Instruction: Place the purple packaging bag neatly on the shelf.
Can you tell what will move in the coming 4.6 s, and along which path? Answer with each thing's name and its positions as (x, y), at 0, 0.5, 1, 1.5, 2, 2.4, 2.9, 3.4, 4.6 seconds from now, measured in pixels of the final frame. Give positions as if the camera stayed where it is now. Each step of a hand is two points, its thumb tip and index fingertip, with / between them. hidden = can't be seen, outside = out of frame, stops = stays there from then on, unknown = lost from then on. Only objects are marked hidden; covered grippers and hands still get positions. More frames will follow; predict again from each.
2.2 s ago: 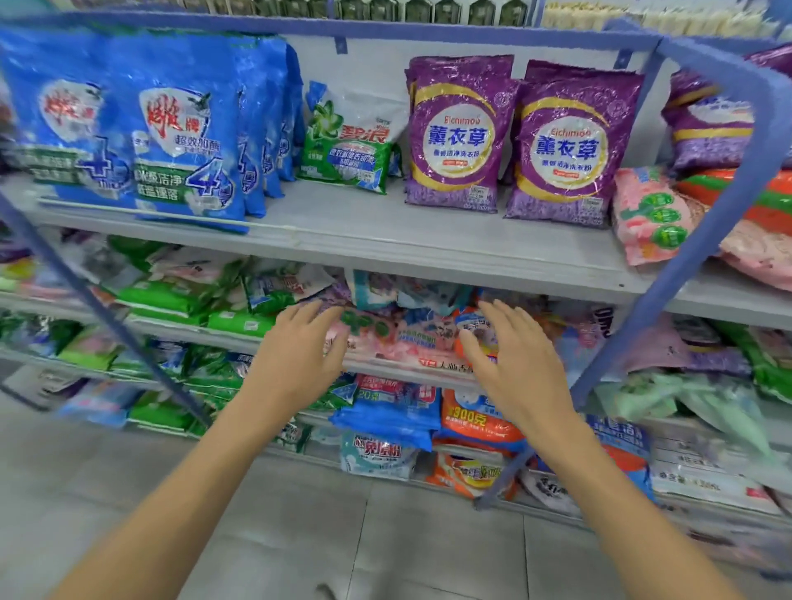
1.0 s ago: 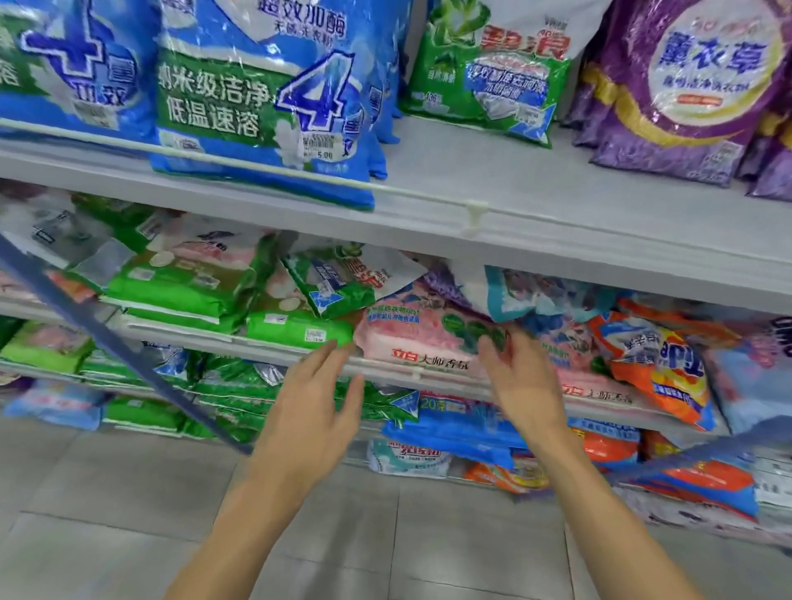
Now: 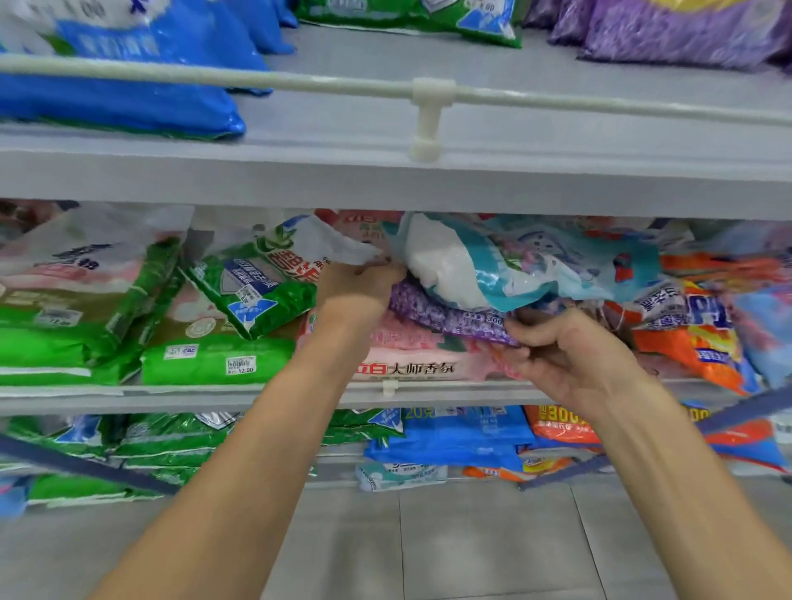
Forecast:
purple lavender detergent bag: (452, 309) (466, 366) (502, 511) outside hidden hidden outside outside outside
left hand: (406, 272)/(399, 270) (402, 369)/(398, 349) outside/(463, 473) outside/(704, 473) unknown
right hand: (505, 346)/(492, 307) (550, 434)/(501, 370) (579, 519)/(510, 461) outside/(703, 488) unknown

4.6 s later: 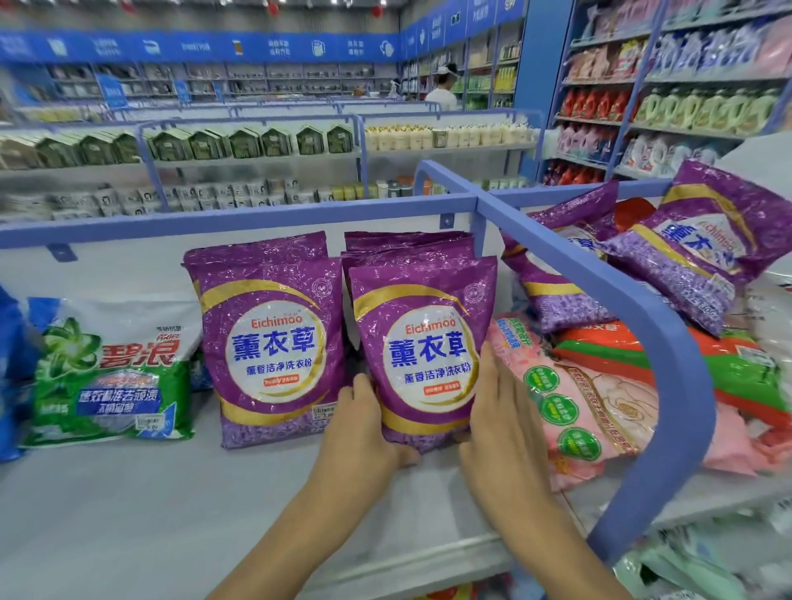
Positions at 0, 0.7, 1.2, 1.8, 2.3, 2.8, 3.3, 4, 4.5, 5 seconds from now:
purple lavender detergent bag: (699, 241) (699, 241) (699, 241) (699, 241) (699, 241) (699, 241) (699, 241) (713, 244) (772, 273) outside
left hand: (423, 462)/(385, 399) (423, 423)/(391, 395) (380, 490)/(358, 439) outside outside outside (748, 305)/(686, 269) (693, 249)/(625, 229) (775, 307)/(741, 299) outside
right hand: (470, 432)/(490, 341) (428, 428)/(484, 354) (450, 474)/(475, 405) outside outside outside outside (722, 261)/(714, 254) outside/(772, 235) outside

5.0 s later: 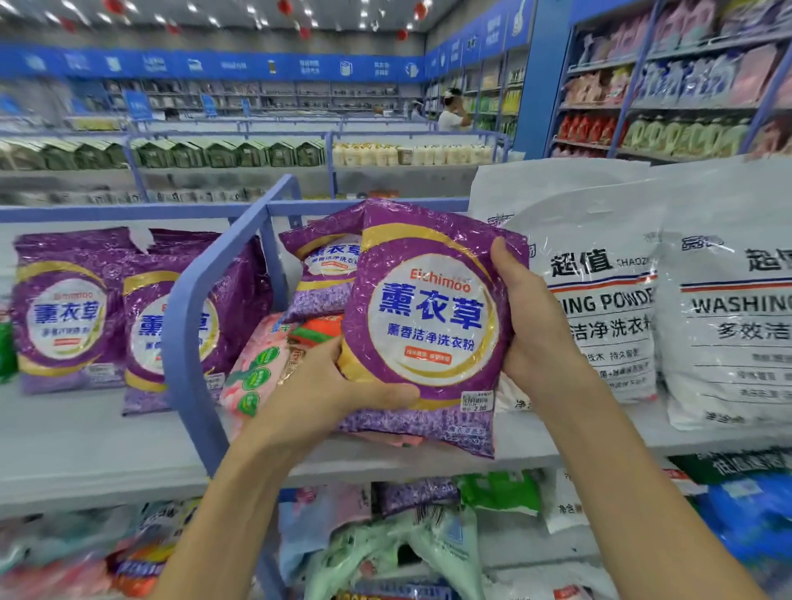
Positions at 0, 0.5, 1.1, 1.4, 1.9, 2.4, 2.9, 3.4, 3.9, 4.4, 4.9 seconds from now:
purple lavender detergent bag: (431, 324) (301, 424) outside outside outside (27, 332) (52, 330) (44, 328) stops
left hand: (410, 408)/(406, 353) (290, 527)/(273, 459) outside outside outside outside/(4, 343) (19, 405)/(1, 368) (23, 400)/(12, 361) (20, 401)/(17, 369) outside (177, 580)/(205, 496)
right hand: (488, 240)/(453, 253) (339, 404)/(327, 384) outside outside outside (25, 378)/(72, 340) (75, 405)/(113, 358) (64, 400)/(99, 355) (48, 398)/(84, 348) outside/(61, 411) (204, 594)/(263, 525)

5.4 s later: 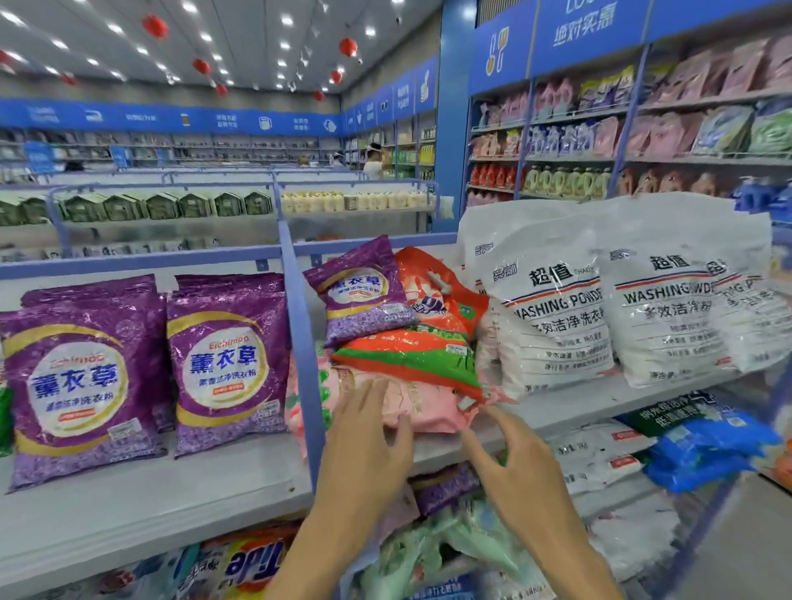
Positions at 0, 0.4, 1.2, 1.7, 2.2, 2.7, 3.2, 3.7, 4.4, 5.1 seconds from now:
purple lavender detergent bag: (359, 291) (359, 291) (395, 283) (428, 371) (359, 491) outside (129, 460) (76, 413) (87, 403) (83, 393)
left hand: (406, 410)/(384, 371) (381, 315)/(349, 318) (415, 304)/(368, 285) (424, 354)/(420, 360) (304, 488)/(318, 487) outside (18, 456)/(74, 466) outside/(9, 405) (31, 504)/(14, 450) outside
right hand: (461, 427)/(472, 398) (424, 316)/(437, 297) (421, 305)/(425, 282) (468, 367)/(453, 345) (395, 425)/(376, 446) (203, 572)/(184, 561) (170, 427)/(138, 442) (100, 385)/(78, 400) (78, 496)/(125, 441) (84, 481)/(124, 448)

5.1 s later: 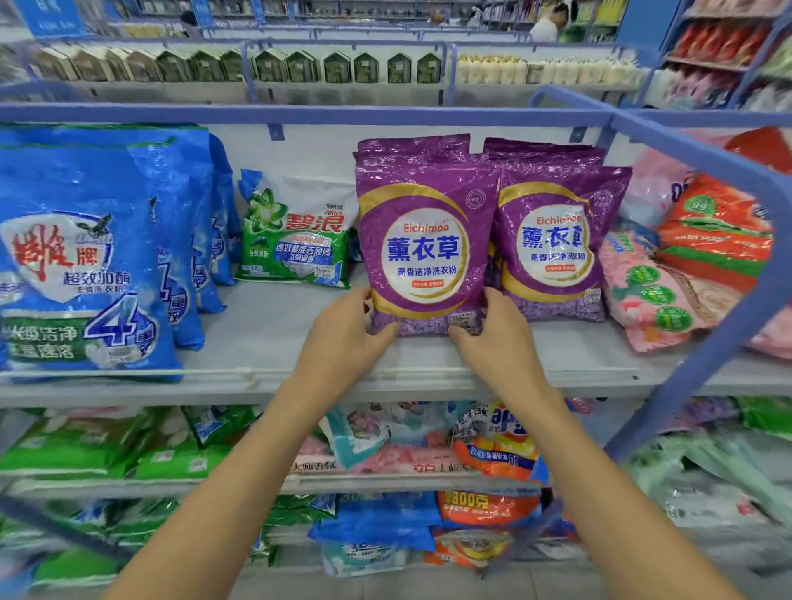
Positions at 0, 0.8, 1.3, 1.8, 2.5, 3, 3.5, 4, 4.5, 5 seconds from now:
left hand: (399, 325)/(380, 300) outside/(258, 567) outside outside outside outside outside outside outside outside
right hand: (448, 325)/(469, 304) (459, 595)/(470, 516) outside/(252, 577) outside outside outside outside outside outside outside

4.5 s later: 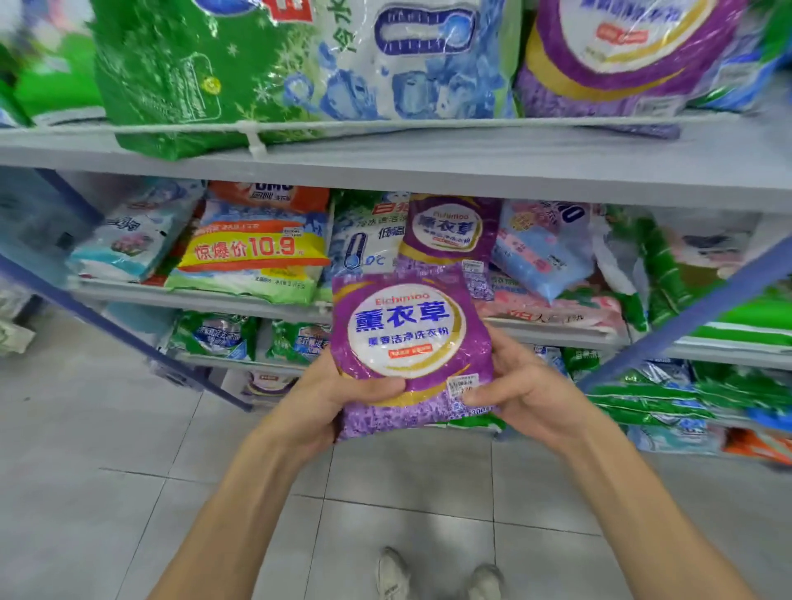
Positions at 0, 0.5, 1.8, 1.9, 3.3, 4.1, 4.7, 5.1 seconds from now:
purple lavender detergent bag: (408, 349) (682, 383) outside outside outside outside outside outside
left hand: (400, 399)/(399, 338) (716, 382)/(667, 334) outside outside outside outside outside outside
right hand: (458, 406)/(434, 332) (791, 435)/(730, 380) unknown

